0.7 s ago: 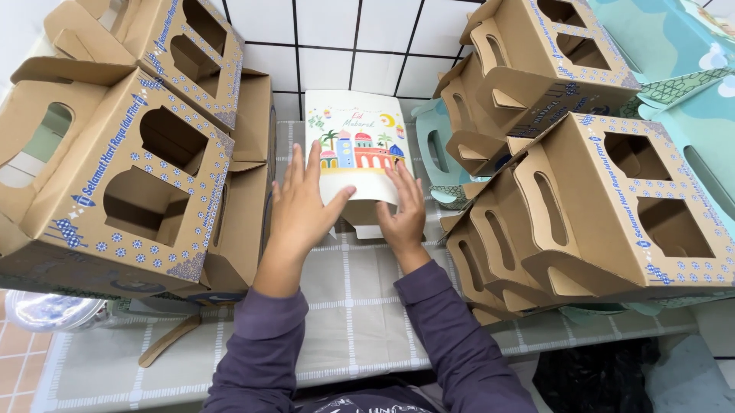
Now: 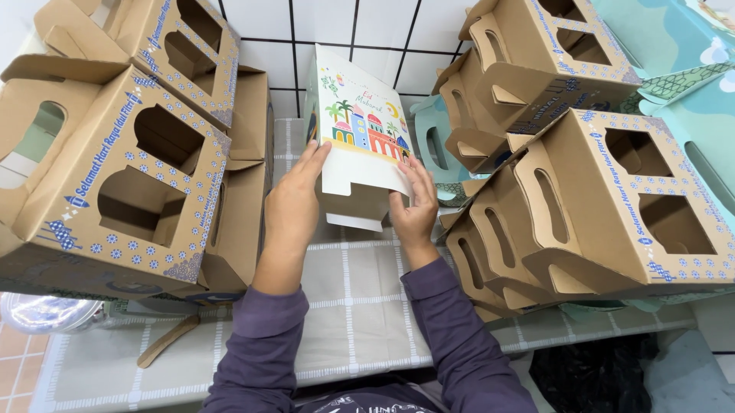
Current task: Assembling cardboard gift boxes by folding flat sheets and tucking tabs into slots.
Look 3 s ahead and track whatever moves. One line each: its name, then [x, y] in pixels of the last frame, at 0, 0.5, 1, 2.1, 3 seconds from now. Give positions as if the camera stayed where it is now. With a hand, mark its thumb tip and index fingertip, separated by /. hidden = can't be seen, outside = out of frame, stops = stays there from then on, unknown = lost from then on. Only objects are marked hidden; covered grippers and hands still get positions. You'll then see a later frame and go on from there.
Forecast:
white Eid Mubarak gift box: [358, 140] [358, 156] stops
left hand: [302, 186]/[326, 144] [314, 192]/[318, 172] [318, 213]/[313, 153] [300, 208]/[321, 185] [291, 213]/[311, 179]
right hand: [397, 188]/[399, 166] [393, 193]/[396, 172] [394, 194]/[399, 174] [381, 197]/[393, 176] [397, 199]/[395, 194]

